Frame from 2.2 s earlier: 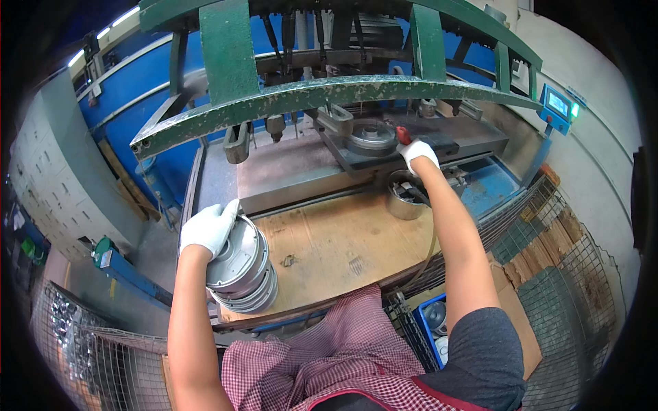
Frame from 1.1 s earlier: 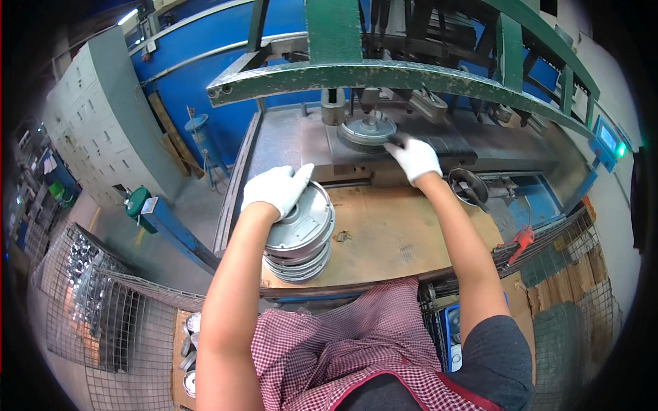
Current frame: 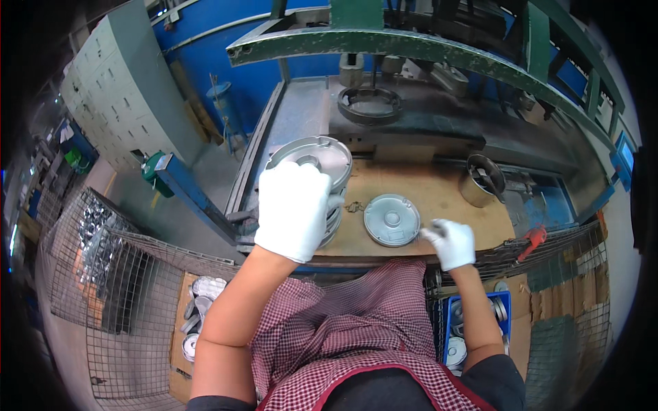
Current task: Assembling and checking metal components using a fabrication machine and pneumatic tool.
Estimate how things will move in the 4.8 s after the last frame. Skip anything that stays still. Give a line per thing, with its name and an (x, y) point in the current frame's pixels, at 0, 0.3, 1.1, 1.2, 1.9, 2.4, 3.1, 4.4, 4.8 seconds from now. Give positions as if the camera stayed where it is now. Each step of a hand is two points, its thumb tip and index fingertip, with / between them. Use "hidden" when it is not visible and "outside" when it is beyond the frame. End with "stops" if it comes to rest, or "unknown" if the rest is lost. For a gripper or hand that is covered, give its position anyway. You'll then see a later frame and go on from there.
red air blow gun: (536, 238) (536, 238) (536, 238) (536, 238) (536, 237) (453, 225) (453, 246) (540, 251) (540, 251)
round aluminium cover: (392, 220) (392, 220) (392, 220) (392, 220) (393, 222) (389, 217) (391, 216) (446, 287) (446, 292)
round aluminium cover: (308, 166) (376, 110) (370, 105) (373, 108) (369, 101) stops
left hand: (335, 201)/(319, 188) (378, 138)/(369, 127) (367, 116)/(364, 110) (373, 117)/(367, 111) (390, 256)/(385, 232) (383, 251)/(367, 229) (384, 248)/(370, 227) (413, 334)/(423, 284) (408, 342)/(417, 287)
right hand: (425, 233)/(435, 225) (501, 217)/(506, 220) (500, 219)/(500, 229) (499, 218)/(499, 229) (526, 235)/(534, 244) (446, 236)/(454, 232) (445, 259)/(459, 252) (495, 293)/(460, 284) (501, 318)/(464, 288)

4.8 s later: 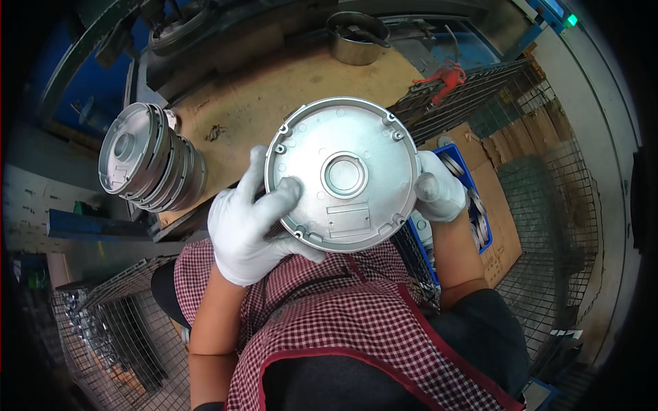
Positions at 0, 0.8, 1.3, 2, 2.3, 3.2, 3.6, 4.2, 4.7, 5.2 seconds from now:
red air blow gun: (450, 77) (450, 77) (448, 79) (323, 102) (335, 131) (443, 77) stops
round aluminium cover: (342, 175) (338, 178) (270, 123) (274, 120) (273, 118) (356, 160) (434, 209) hidden hidden hidden
dark-handled oil brush: (366, 37) (366, 37) (366, 37) (366, 37) (366, 37) (366, 37) (366, 37) (366, 31) outside outside
left hand: (320, 259)/(289, 188) (312, 250)/(285, 191) (267, 161)/(247, 148) (270, 157)/(249, 145) (269, 156)/(249, 145) (333, 210)/(319, 155) (262, 141)/(250, 121) (270, 146)/(257, 134) stops
right hand: (426, 188)/(364, 160) (398, 240)/(360, 172) (434, 82)/(441, 91) (329, 119)/(352, 108) (342, 146)/(365, 133) (381, 151)/(368, 147) (432, 190)/(425, 190) (378, 36)/(384, 34) outside outside

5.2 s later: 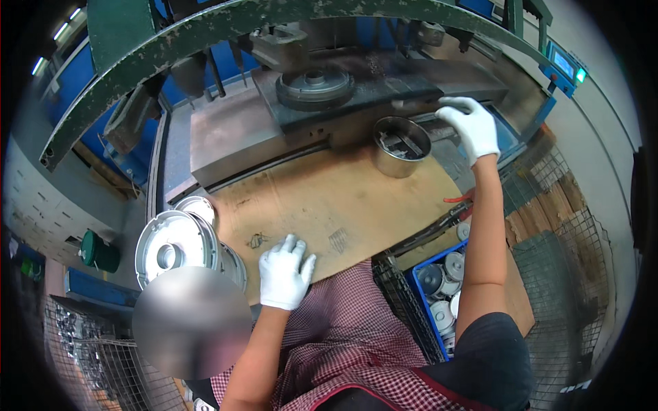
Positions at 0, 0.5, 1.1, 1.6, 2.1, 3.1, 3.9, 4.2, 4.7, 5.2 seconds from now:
stack of aluminium covers: hidden hidden (241, 410) (241, 410) (245, 405) (245, 404) (213, 393) (147, 370) (156, 238) (159, 243)
round aluminium cover: hidden hidden hidden hidden hidden hidden hidden hidden (142, 214) (143, 233)
dark-handled oil brush: (416, 104) (414, 135) hidden hidden hidden hidden hidden (406, 158) stops
left hand: (311, 259)/(302, 247) (311, 255)/(302, 248) (283, 409)/(276, 386) (258, 398)/(264, 392) outside/(257, 404) outside/(248, 404) (213, 409)/(212, 403) (137, 396)/(137, 374) (114, 259)/(129, 229) (108, 270)/(112, 241)
right hand: (442, 112)/(442, 102) (425, 147)/(428, 135) (432, 184)/(447, 176) (448, 201)/(459, 186) (471, 196)/(479, 179) (491, 187)/(497, 172) (467, 214)/(472, 193) (418, 213)/(427, 191) (171, 171)/(150, 159) (258, 173)/(269, 150)

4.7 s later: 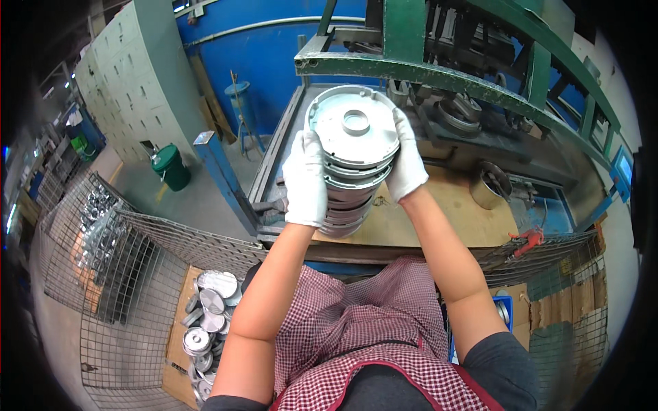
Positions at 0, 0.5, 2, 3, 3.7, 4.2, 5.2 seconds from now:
stack of aluminium covers: (355, 142) (342, 151) stops
round aluminium cover: (355, 123) (344, 136) stops
dark-handled oil brush: (496, 185) (496, 185) (491, 126) (422, 121) (468, 149) (500, 180) (494, 184)
left hand: (304, 138)/(312, 132) (273, 147)/(280, 134) (234, 169)/(243, 171) (233, 163)/(245, 162) (228, 167)/(241, 167) (236, 167)/(244, 171) (284, 172)/(299, 171)
right hand: (402, 111)/(376, 98) (418, 148)/(422, 140) (496, 138)/(497, 145) (426, 128)/(432, 129) (472, 169)/(478, 161) (506, 182)/(509, 180) (510, 215)/(511, 222)

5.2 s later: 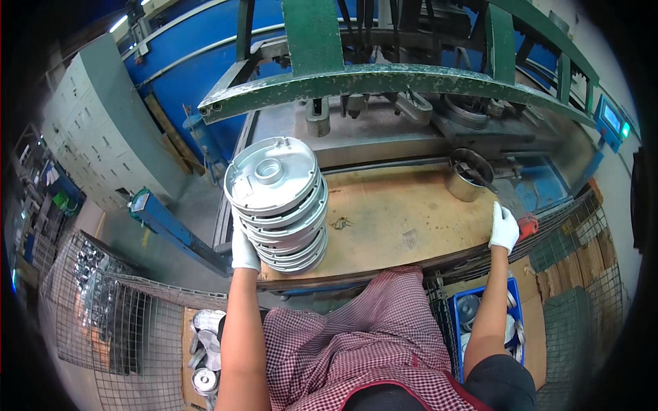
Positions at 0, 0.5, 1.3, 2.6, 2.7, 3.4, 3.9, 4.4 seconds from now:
red air blow gun: (526, 226) (526, 226) (499, 128) (457, 121) (470, 134) (530, 223) stops
round aluminium cover: (466, 110) (466, 110) (466, 110) (466, 110) (466, 110) (466, 110) (340, 114) (381, 221)
left hand: (236, 213)/(253, 205) (218, 211)/(240, 202) (205, 217)/(231, 209) (191, 220)/(216, 208) (188, 224)/(214, 212) (190, 222)/(214, 210) (191, 220)/(214, 212) (239, 210)/(241, 195)
right hand: (497, 204)/(499, 209) (537, 213)/(545, 216) (492, 135)/(504, 142) (455, 137)/(466, 136) (461, 145)/(470, 148) (482, 192)/(484, 187) (341, 116)/(356, 108) (387, 242)/(395, 233)

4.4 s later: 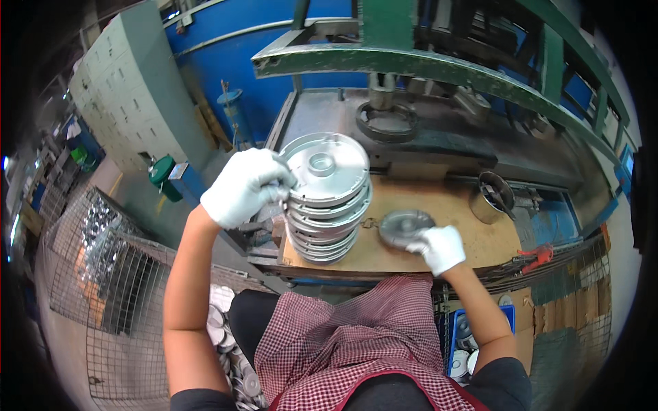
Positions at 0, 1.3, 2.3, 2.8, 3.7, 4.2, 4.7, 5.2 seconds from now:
round aluminium cover: (322, 166) (409, 123) (387, 121) stops
left hand: (283, 195)/(287, 181) (423, 145)/(407, 135) (384, 129)/(382, 122) (379, 127)/(378, 122) (383, 120)/(383, 115) (376, 130)/(375, 123) (381, 126)/(382, 121) (381, 127)/(381, 120)
right hand: (409, 248)/(418, 240) (505, 240)/(507, 244) stops

